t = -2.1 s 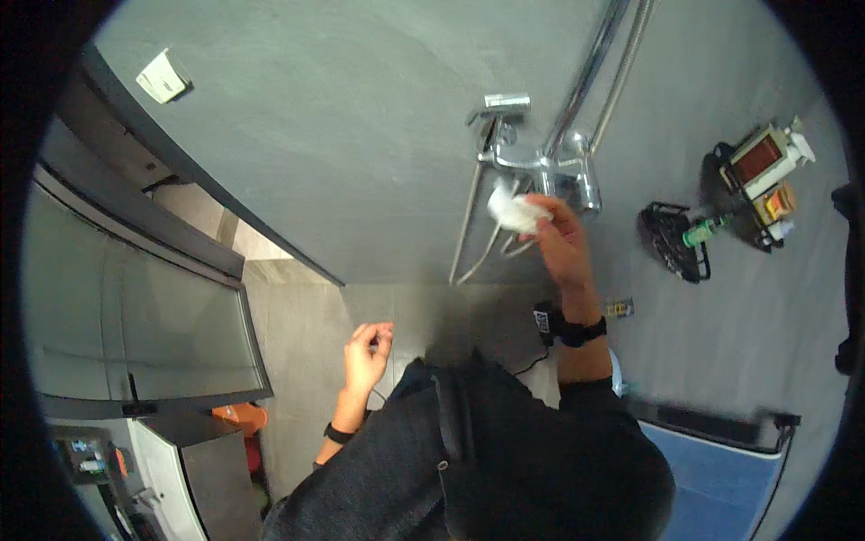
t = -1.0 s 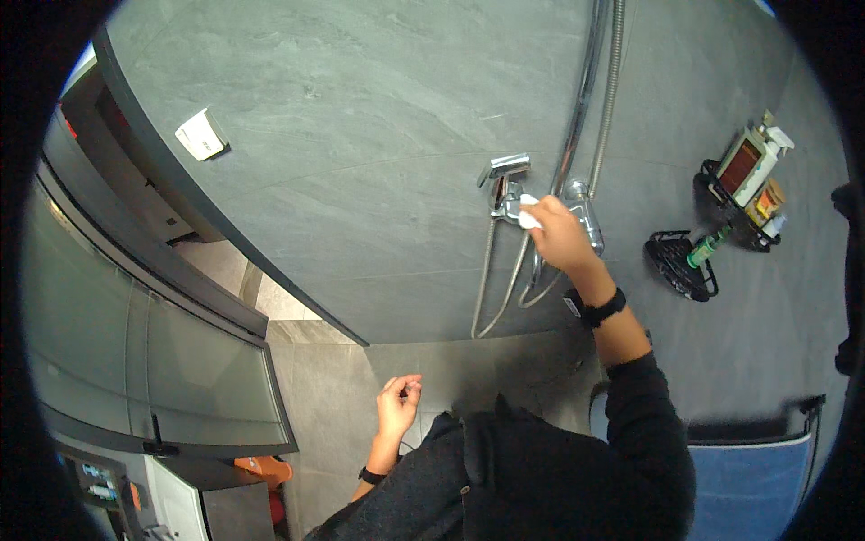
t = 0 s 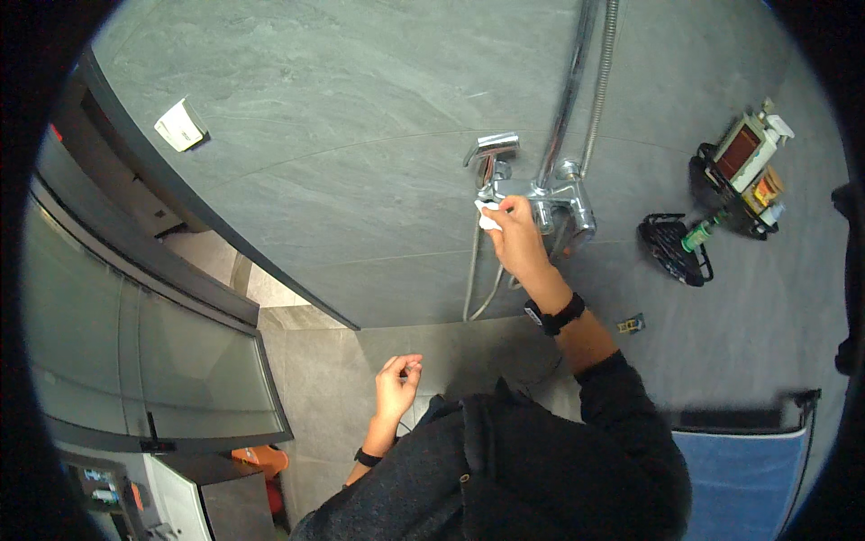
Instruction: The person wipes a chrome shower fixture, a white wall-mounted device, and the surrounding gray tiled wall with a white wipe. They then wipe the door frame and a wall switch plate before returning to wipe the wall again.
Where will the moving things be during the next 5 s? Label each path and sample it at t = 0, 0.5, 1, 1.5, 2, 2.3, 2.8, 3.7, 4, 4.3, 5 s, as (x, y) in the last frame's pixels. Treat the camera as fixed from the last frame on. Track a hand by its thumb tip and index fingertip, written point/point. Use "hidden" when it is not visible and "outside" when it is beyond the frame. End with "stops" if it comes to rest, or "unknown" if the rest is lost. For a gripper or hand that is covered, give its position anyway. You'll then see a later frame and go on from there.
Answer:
crumpled white wipe: (488, 214) (485, 203) (478, 199) (524, 209) outside (568, 12) outside (548, 197) outside hidden hidden
left hand: (417, 365)/(418, 357) (415, 368)/(416, 359) (414, 372)/(415, 364) (399, 384)/(398, 377) (407, 363)/(407, 360) (420, 356)/(419, 352) (398, 362)/(397, 358) (406, 362)/(405, 357) (402, 365)/(401, 361) (409, 360)/(408, 356) (407, 338)/(407, 332)
right hand: (492, 228)/(485, 210) (487, 215)/(483, 196) (484, 209)/(472, 199) (539, 203)/(527, 198) outside (579, 30)/outside outside (555, 187)/(538, 184) outside unknown

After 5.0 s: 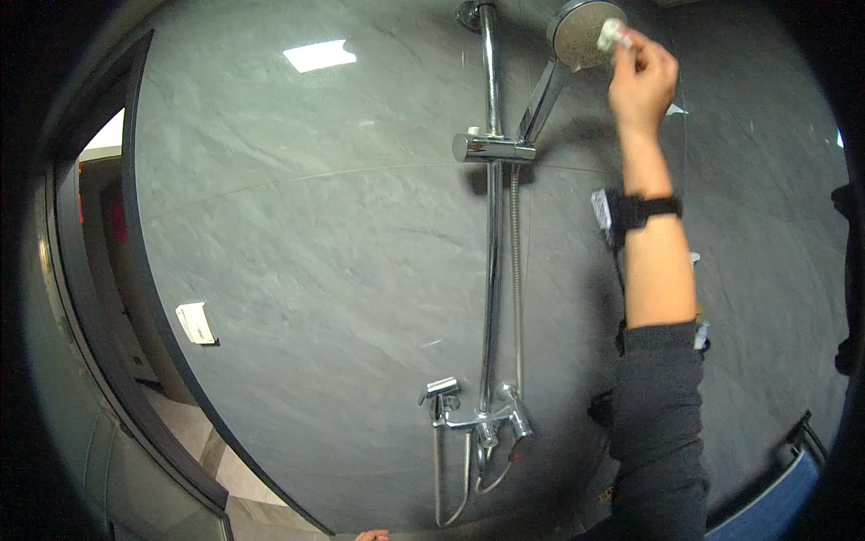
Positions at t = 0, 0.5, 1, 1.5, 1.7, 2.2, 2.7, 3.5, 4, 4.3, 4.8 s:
crumpled white wipe: (612, 35) (543, 65) (597, 49) (500, 89) (476, 71) (485, 120) (478, 119) (489, 131) (519, 124) (519, 119) (503, 135)
left hand: (383, 536)/(382, 531) (388, 531)/(385, 525) (385, 529)/(382, 525) (374, 538)/(373, 535) (366, 536)/(364, 532) outside outside outside/(380, 538) (363, 536)/(363, 535) (368, 536)/(368, 534) (407, 530)/(407, 527)
right hand: (618, 43)/(625, 29) (551, 81)/(540, 60) (596, 58)/(610, 40) (515, 100)/(504, 82) (483, 65)/(477, 51) (490, 124)/(491, 111) (495, 121)/(487, 112) (508, 135)/(488, 116) (519, 134)/(519, 116) (500, 125)/(519, 128) (509, 140)/(508, 129)

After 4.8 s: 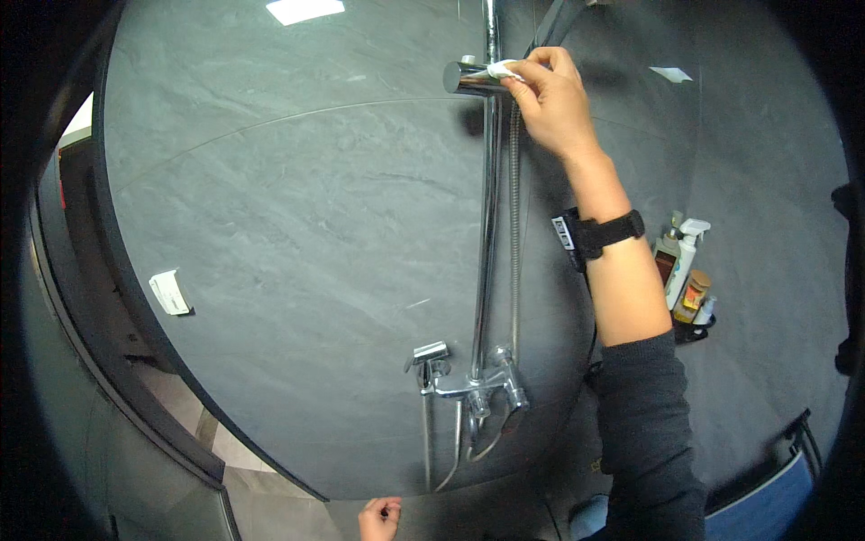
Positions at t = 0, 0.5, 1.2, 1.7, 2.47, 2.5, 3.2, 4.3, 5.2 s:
crumpled white wipe: (501, 69) (486, 53) (494, 93) (486, 151) (506, 111) (501, 107) (498, 104) (498, 100) (473, 359)
left hand: (397, 504)/(397, 501) (392, 514)/(392, 512) (404, 518)/(404, 513) (407, 517)/(407, 512) (397, 524)/(397, 521) (398, 524)/(397, 520) (395, 525)/(393, 521) (414, 518)/(415, 512) (428, 517)/(428, 512)
right hand: (509, 74)/(508, 64) (497, 57)/(482, 46) (485, 117)/(481, 102) (485, 164)/(480, 161) (501, 133)/(496, 121) (495, 121)/(491, 109) (490, 101)/(497, 104) (500, 100)/(517, 101) (467, 361)/(483, 352)

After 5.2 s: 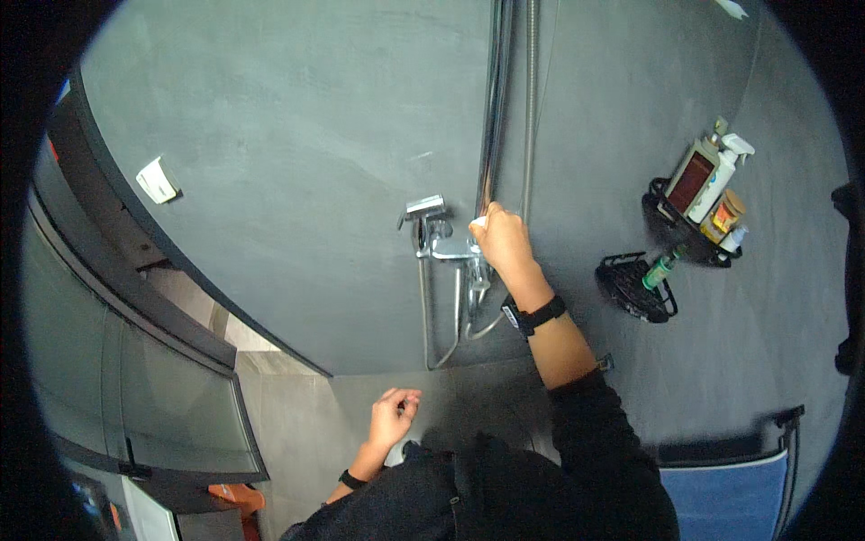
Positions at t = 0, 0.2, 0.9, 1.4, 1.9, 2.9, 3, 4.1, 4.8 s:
crumpled white wipe: (477, 225) (479, 233) (483, 238) (495, 245) (471, 210) (489, 245) (487, 253) (524, 282) (518, 291)
left hand: (415, 399)/(417, 393) (410, 406)/(412, 398) (398, 413)/(398, 406) (383, 414)/(383, 407) (379, 416)/(378, 410) (395, 422)/(394, 414) (395, 422)/(394, 415) (397, 419)/(397, 412) (404, 416)/(403, 410)
right hand: (471, 226)/(489, 218) (475, 233)/(492, 225) (470, 236)/(498, 236) (487, 249)/(503, 238) (480, 211)/(478, 204) (494, 247)/(489, 237) (496, 260)/(490, 253) (532, 275)/(523, 269) (513, 306)/(506, 292)

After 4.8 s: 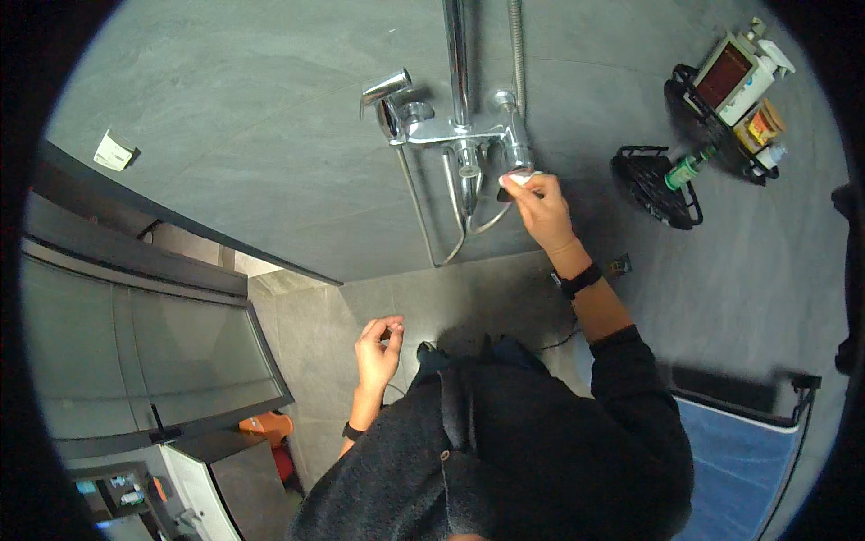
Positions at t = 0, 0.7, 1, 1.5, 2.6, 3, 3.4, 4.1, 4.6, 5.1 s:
crumpled white wipe: (519, 179) (510, 109) (539, 161) (477, 152) (418, 158) (424, 160) (394, 173) (122, 133) (122, 127) (102, 142)
left hand: (399, 326)/(398, 319) (401, 335)/(401, 328) (407, 333)/(407, 325) (408, 334)/(409, 327) (394, 335)/(393, 326) (391, 330)/(390, 321) (357, 337)/(357, 329) (293, 349)/(291, 343) (275, 312)/(273, 305) (222, 297)/(222, 290)
right hand: (514, 197)/(503, 181) (517, 113)/(509, 101) (540, 147)/(528, 135) (475, 149)/(469, 135) (422, 152)/(416, 141) (433, 161)/(420, 146) (396, 183)/(384, 167) (133, 140)/(119, 139) (134, 132)/(118, 137) (111, 136)/(104, 140)

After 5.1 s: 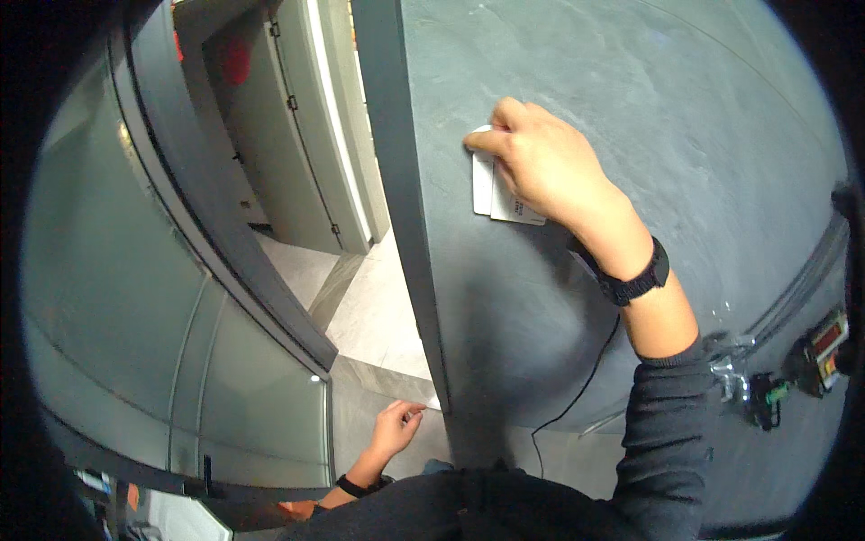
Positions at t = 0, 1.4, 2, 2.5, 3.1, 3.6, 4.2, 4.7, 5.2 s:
crumpled white wipe: (480, 137) (551, 178) (542, 177) (520, 154) (501, 196) (499, 194) (479, 155) (475, 178) (480, 184)
left hand: (421, 416)/(423, 408) (436, 422)/(439, 415) (437, 425)/(440, 418) (440, 426)/(443, 417) (439, 427)/(442, 420) (437, 315)/(434, 305) (484, 203)/(481, 208) stops
right hand: (512, 153)/(485, 138) (555, 202)/(544, 179) (546, 196)/(541, 178) (528, 177)/(526, 165) (514, 193)/(511, 186) (514, 207)/(510, 196) (491, 182)/(484, 168) (486, 181)/(486, 171) (490, 188)/(485, 172)

